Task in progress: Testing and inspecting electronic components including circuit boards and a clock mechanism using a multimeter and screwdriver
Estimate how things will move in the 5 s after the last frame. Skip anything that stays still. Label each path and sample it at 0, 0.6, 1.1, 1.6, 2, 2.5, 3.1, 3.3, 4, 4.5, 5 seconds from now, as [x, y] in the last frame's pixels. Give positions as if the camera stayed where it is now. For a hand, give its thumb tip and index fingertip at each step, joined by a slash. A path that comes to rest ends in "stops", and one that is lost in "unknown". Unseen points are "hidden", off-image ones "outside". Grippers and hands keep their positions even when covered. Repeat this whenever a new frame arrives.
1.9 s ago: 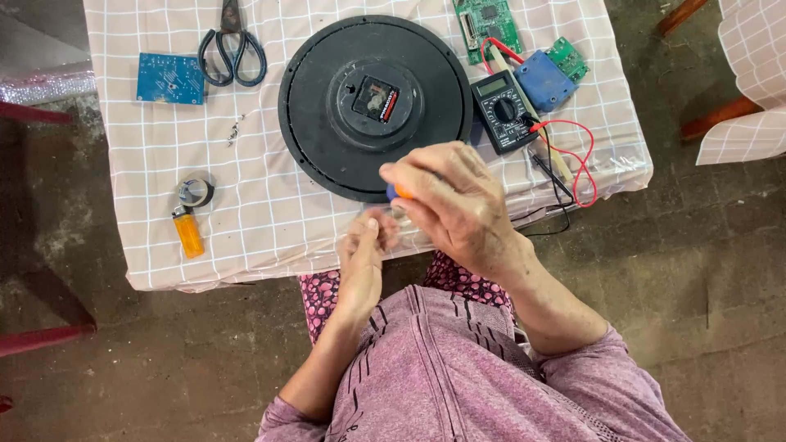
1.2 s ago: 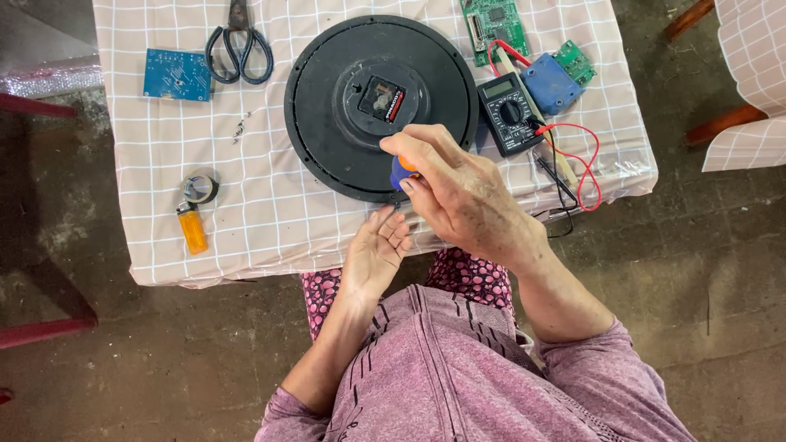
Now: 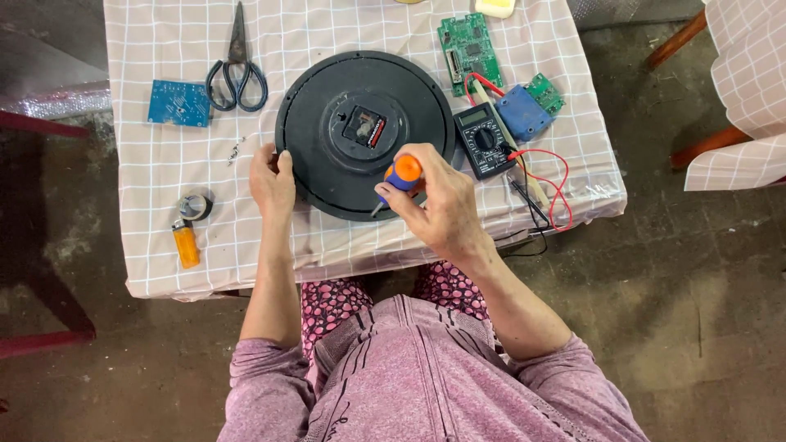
round black wall clock: [365, 134] [365, 134] [365, 134] [365, 134] [366, 131] [367, 131] [339, 112] [310, 104] [275, 86] [267, 83] [267, 83]
blue and orange screwdriver: [393, 187] [467, 236] [457, 237] [458, 233] [461, 233] [461, 232] [442, 220] [415, 199] [381, 165] [348, 150] [303, 173]
left hand: [284, 153]/[270, 145] [283, 146]/[275, 142] [282, 133]/[285, 139] [286, 128]/[283, 136] [283, 118]/[280, 129] [283, 109]/[276, 129] [265, 98]/[261, 109] [230, 95]/[230, 109] [196, 86]/[195, 104] [246, 106]/[236, 79] [310, 178]/[283, 119]
right hand: [378, 185]/[394, 160] [460, 182]/[457, 178] [451, 182]/[443, 190] [455, 175]/[444, 185] [457, 175]/[443, 187] [458, 173]/[442, 187] [435, 162]/[424, 176] [404, 141]/[402, 153] [371, 107]/[379, 113] [346, 98]/[350, 93] [289, 127]/[291, 117]

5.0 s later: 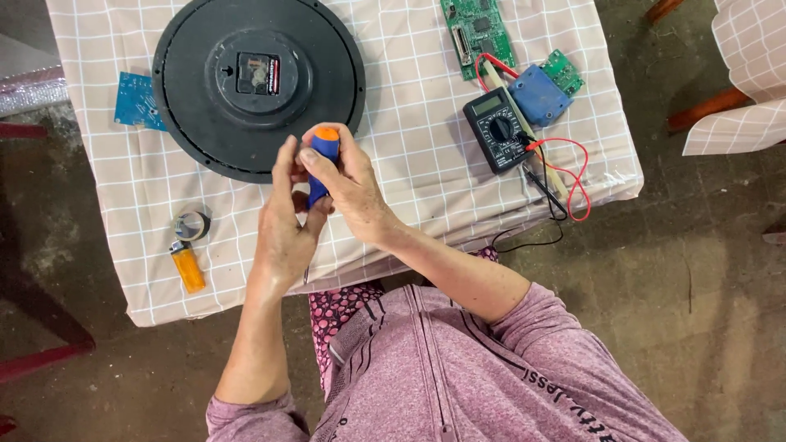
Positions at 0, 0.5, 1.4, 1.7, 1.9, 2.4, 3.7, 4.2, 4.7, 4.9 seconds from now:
blue and orange screwdriver: [317, 200] [299, 227] [279, 241] stops
large green circuit board: [478, 32] [478, 32] [468, 20] [444, 30] [429, 33] [451, 27] [384, 166] [389, 178] stops
left hand: [324, 201]/[288, 139] [312, 230]/[323, 218] [294, 254]/[300, 236] [282, 256]/[298, 232] [287, 255]/[296, 231] [294, 238]/[304, 207] [361, 194]/[368, 160] [362, 189]/[371, 169] [367, 194]/[378, 163] [369, 198]/[381, 166]
right hand: [300, 154]/[299, 139] [518, 16]/[520, 10] [457, 50]/outside [445, 65]/[474, 0] [434, 70]/[454, 3] [438, 34]/[454, 40] [416, 212]/[416, 170] [389, 273]/[394, 232] [384, 259]/[398, 245] [383, 249]/[396, 241]

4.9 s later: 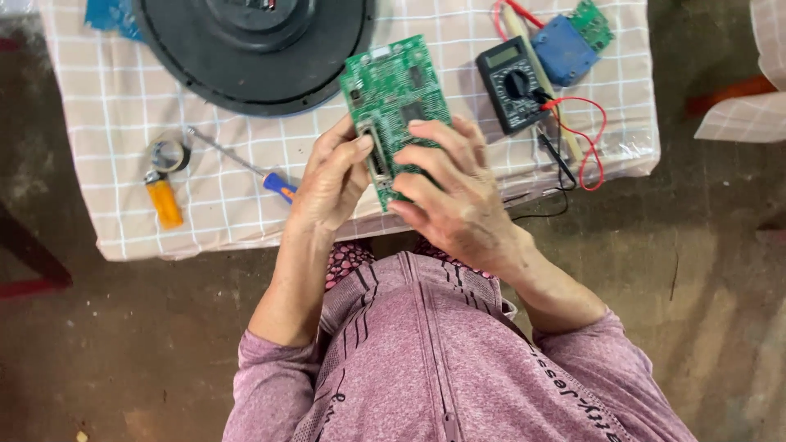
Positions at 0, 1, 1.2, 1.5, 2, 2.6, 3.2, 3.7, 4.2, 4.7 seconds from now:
large green circuit board: [402, 119] [408, 103] [405, 103] [399, 98] [398, 101] [396, 103] stops
left hand: [373, 139]/[389, 106] [392, 114]/[386, 94] [395, 114]/[381, 92] [382, 131]/[368, 88] [382, 154]/[371, 101] [379, 144]/[368, 103] [381, 147]/[373, 101] stops
right hand: [384, 195]/[400, 189] [401, 132]/[405, 133] [402, 131]/[407, 133] [395, 134]/[401, 136] [401, 120]/[398, 107] [389, 104]/[380, 88] [378, 105]/[379, 104] [448, 75]/[447, 84] [405, 117]/[403, 100] [437, 87]/[438, 89]

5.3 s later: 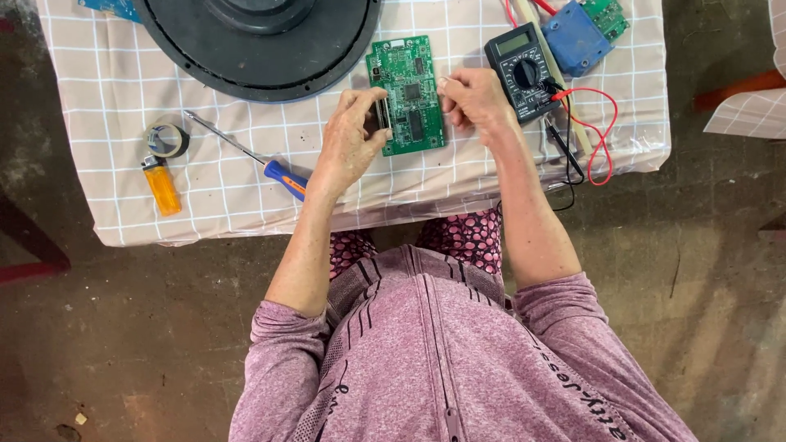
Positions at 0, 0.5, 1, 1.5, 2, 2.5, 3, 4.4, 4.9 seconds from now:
large green circuit board: [405, 96] [428, 101] [455, 124] [449, 123] [441, 117] [425, 88] [413, 85] [416, 91] [416, 91]
black multimeter with test leads: [524, 72] [524, 72] [524, 72] [524, 72] [524, 72] [524, 72] [524, 72] [492, 66] [482, 71]
left hand: [385, 133]/[386, 96] [395, 147]/[401, 107] [400, 177]/[411, 134] [396, 178]/[405, 132] [410, 165]/[406, 114] [401, 125]/[403, 90] [391, 121]/[392, 84] stops
right hand: [440, 87]/[442, 100] [459, 94]/[461, 95] [465, 136]/[460, 116] [459, 133]/[453, 112] [458, 113]/[457, 108] [453, 89]/[453, 94] [446, 93]/[442, 84] [463, 82]/[529, 32] [585, 77]/[587, 66]

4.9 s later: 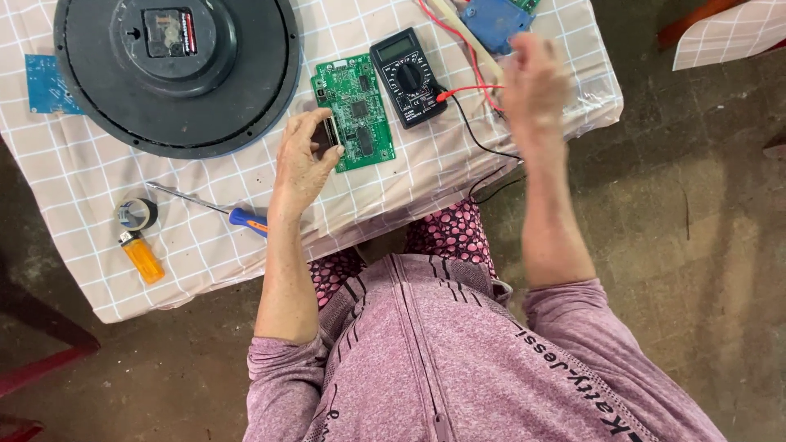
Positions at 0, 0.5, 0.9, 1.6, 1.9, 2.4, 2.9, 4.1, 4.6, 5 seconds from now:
long pale glue stick: [479, 53] [480, 51] [528, 32] [458, 70] [298, 81] [311, 202] [343, 221] [409, 135] [438, 121] [435, 132]
left hand: [338, 149]/[332, 113] [338, 148]/[334, 113] [340, 150]/[333, 113] [342, 151]/[332, 111] [308, 130]/[312, 96] [253, 159]/[271, 152] [246, 171]/[278, 172] [291, 180]/[302, 183] [197, 221]/[195, 216] [157, 243]/[131, 242]
right hand: [515, 54]/[513, 44] [512, 83]/[520, 90] [540, 59]/[534, 62] [464, 102]/[451, 95] [384, 177]/[371, 180] [344, 224]/[336, 232] [360, 223]/[353, 239] [401, 131]/[387, 134] [436, 112]/[428, 119] [412, 139]/[407, 145]

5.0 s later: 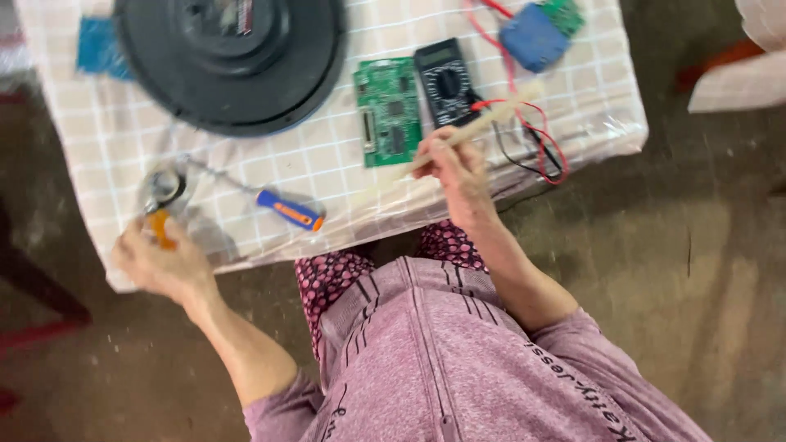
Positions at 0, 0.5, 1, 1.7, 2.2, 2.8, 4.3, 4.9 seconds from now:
long pale glue stick: [452, 141] [434, 118] [482, 35] [462, 51] stops
blue plastic case with circuit board: [540, 32] [540, 32] [540, 32] [540, 32] [520, 33] [537, 11] [389, 138] [388, 148]
left hand: [164, 224]/[138, 220] [336, 165]/[317, 141] [369, 158]/[343, 128] [364, 164]/[343, 134] [363, 166]/[343, 135] [363, 168]/[342, 140] [374, 102]/[424, 80] [383, 104]/[436, 98]
right hand: [431, 145]/[424, 151] [440, 152]/[434, 127] [483, 38]/[477, 29] [543, 45]/[586, 29] [516, 49]/[547, 46] [530, 45]/[551, 32] [466, 154]/[476, 138] [481, 147]/[476, 137]

